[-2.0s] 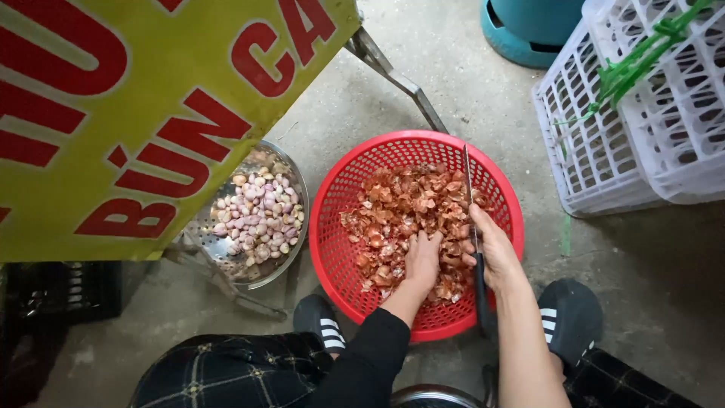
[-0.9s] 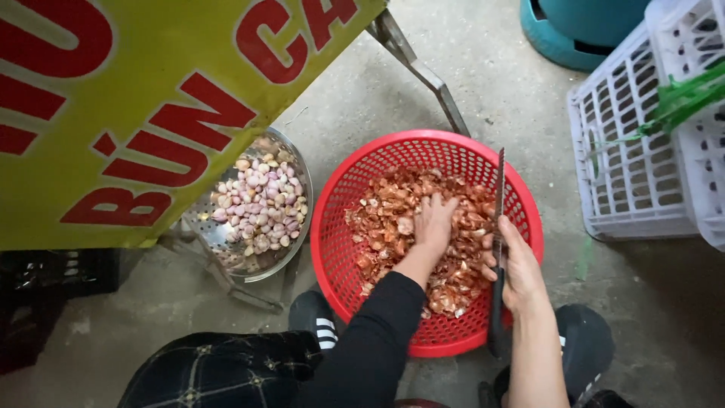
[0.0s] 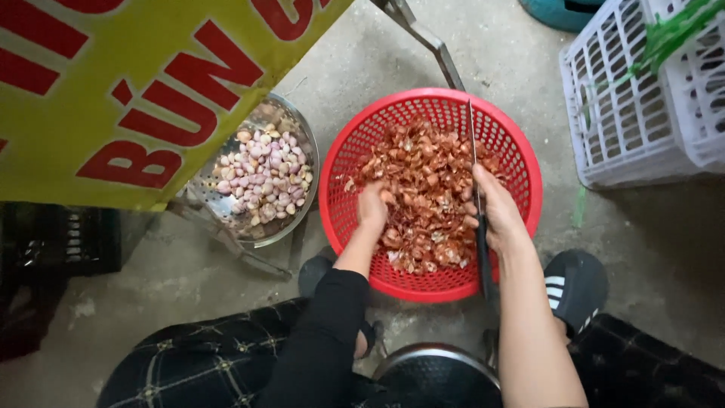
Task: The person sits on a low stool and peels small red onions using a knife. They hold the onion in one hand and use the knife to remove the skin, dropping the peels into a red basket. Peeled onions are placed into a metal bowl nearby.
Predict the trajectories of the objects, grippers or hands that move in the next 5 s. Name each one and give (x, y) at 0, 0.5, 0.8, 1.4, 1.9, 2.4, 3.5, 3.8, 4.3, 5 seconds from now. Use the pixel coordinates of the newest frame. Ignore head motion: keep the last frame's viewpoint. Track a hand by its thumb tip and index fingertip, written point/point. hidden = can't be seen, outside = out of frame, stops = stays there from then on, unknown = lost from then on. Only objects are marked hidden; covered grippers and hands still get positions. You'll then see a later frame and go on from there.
black-handled knife: (477, 197) (458, 219) (460, 211) (467, 203) (466, 216) (433, 261) (443, 249) (437, 248) (409, 250) (425, 267)
left hand: (384, 190)/(394, 191) (411, 252)/(402, 230) (426, 257)/(431, 237) (406, 210)/(412, 218) (439, 253)/(434, 240) (390, 208)/(393, 209) (397, 210)/(389, 196) (396, 218)/(389, 207) (399, 215)/(396, 208) (386, 211)/(391, 210)
right hand: (475, 167)/(465, 167) (445, 179)/(441, 183) (450, 181)/(447, 184) (461, 176)/(456, 179) (456, 186)/(454, 186) (398, 235)/(410, 215) (426, 219)/(427, 226) (420, 219)/(420, 226) (394, 216)/(389, 237) (408, 232)/(404, 257)

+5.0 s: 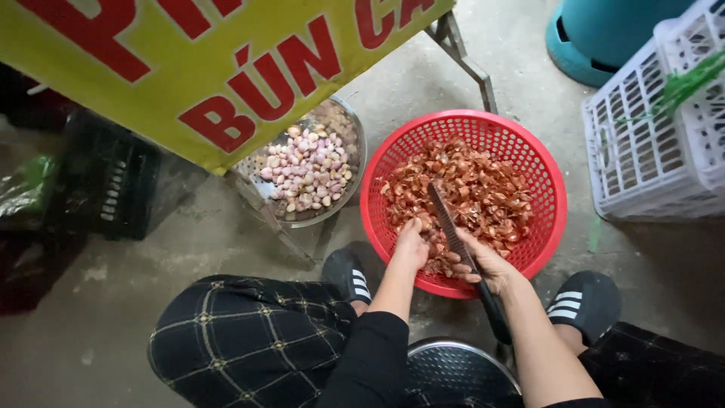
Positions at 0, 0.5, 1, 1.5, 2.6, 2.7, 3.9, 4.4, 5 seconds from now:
black-handled knife: (467, 258) (451, 234) (452, 229) (454, 225) (450, 234) (449, 234) (450, 239) (453, 240) (458, 241)
small red onion: (423, 230) (421, 217) (419, 216) (422, 214) (426, 215) (424, 214) (421, 213) (430, 212) (435, 218)
left hand: (417, 219)/(422, 218) (427, 206)/(427, 203) (431, 203)/(431, 198) (436, 210)/(440, 203) (439, 213)/(434, 208) (436, 211)/(432, 207) (428, 204)/(423, 199) (438, 209)/(430, 199) (437, 214)/(437, 206)
right hand: (455, 223)/(446, 248) (431, 218)/(442, 197) (429, 218)/(439, 195) (435, 217)/(444, 204) (437, 208)/(443, 203) (438, 206)/(442, 206) (435, 211)/(440, 200) (444, 209)/(444, 207) (451, 207)/(449, 214)

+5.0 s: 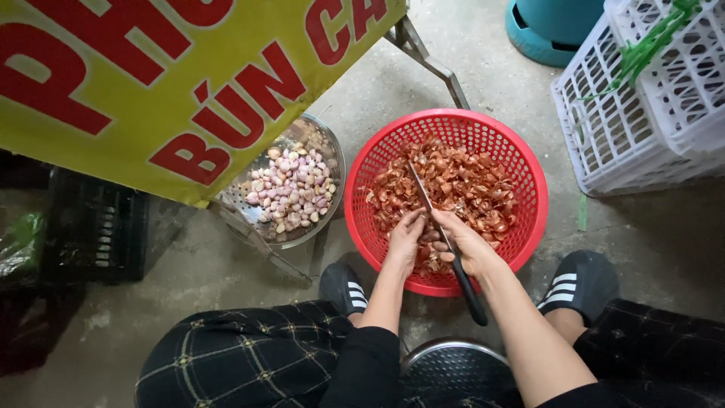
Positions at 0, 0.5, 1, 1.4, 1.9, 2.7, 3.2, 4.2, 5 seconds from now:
right hand: (432, 208)/(432, 215) (426, 213)/(431, 198) (438, 208)/(429, 223) (424, 218)/(420, 211) (429, 216)/(424, 224) (423, 216)/(419, 220) (431, 215)/(427, 230) (429, 214)/(422, 221) (435, 209)/(434, 221)

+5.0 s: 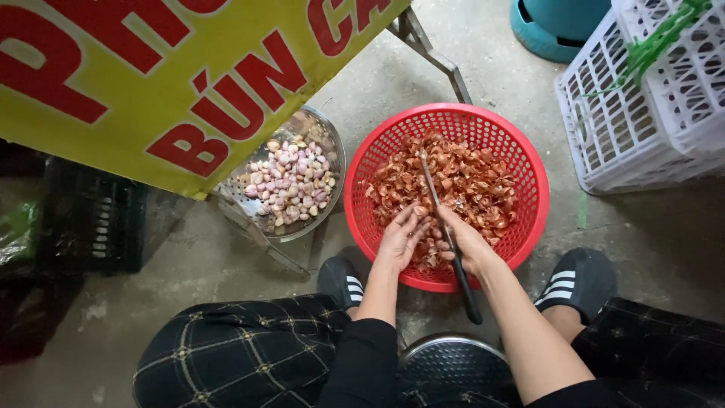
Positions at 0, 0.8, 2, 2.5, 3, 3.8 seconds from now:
right hand: (436, 204)/(434, 216) (419, 216)/(424, 201) (425, 217)/(424, 206) (429, 210)/(420, 212) (433, 209)/(423, 219) (431, 213)/(417, 210)

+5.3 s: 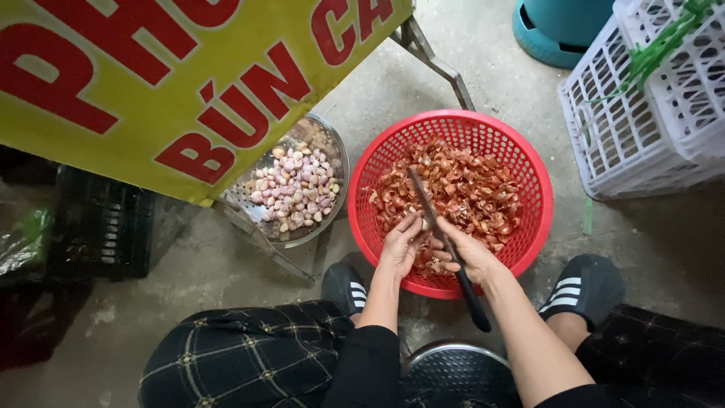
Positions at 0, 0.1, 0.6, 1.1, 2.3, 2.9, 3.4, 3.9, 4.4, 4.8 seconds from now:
black-handled knife: (446, 245) (450, 243) (478, 236) (487, 238) (483, 225) (475, 223) (481, 226) (481, 223) (453, 232) (441, 228)
small red onion: (423, 223) (423, 224) (351, 191) hidden hidden hidden hidden hidden hidden hidden
small red onion: hidden hidden hidden hidden (453, 209) (445, 218) (445, 221) (441, 217) (416, 204) (417, 209)
left hand: (421, 218)/(420, 210) (421, 217)/(423, 209) (340, 188)/(351, 191) (411, 218)/(405, 207) (460, 224)/(455, 197) (449, 229)/(446, 210) (445, 228)/(447, 210) (438, 221)/(443, 209) (414, 200)/(411, 190) (425, 210)/(418, 193)
right hand: (436, 211)/(430, 232) (441, 210)/(438, 231) (480, 201)/(473, 223) (478, 209)/(476, 216) (449, 207)/(457, 217) (456, 217)/(456, 211) (459, 224)/(460, 220) (453, 217)/(452, 224) (425, 212)/(437, 188) (431, 213)/(443, 195)

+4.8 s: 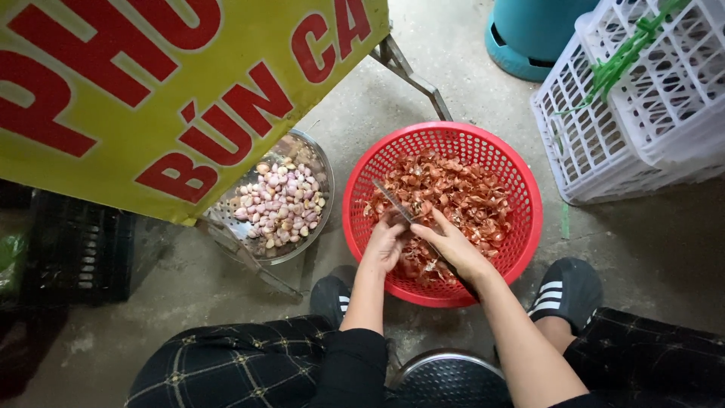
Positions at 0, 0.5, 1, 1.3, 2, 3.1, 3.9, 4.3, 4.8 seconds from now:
black-handled knife: (426, 239) (438, 243) (432, 245) (433, 247) (425, 238) (455, 250) (436, 256) stops
small red onion: (402, 221) (408, 218) (407, 224) (407, 228) (395, 227) (419, 228) (401, 226) (400, 226) (404, 234)
left hand: (410, 222)/(403, 205) (416, 217)/(408, 207) (417, 227)/(410, 214) (418, 230)/(411, 220) (408, 221)/(401, 210) (417, 228)/(414, 219) (414, 226)/(408, 210) (411, 223)/(402, 213) (416, 233)/(405, 224)
right hand: (415, 225)/(427, 206) (426, 220)/(426, 223) (417, 224)/(427, 217) (418, 218)/(426, 224) (407, 226)/(416, 211) (442, 213)/(445, 221) (414, 229)/(414, 211) (416, 225)/(415, 211) (419, 223)/(416, 223)

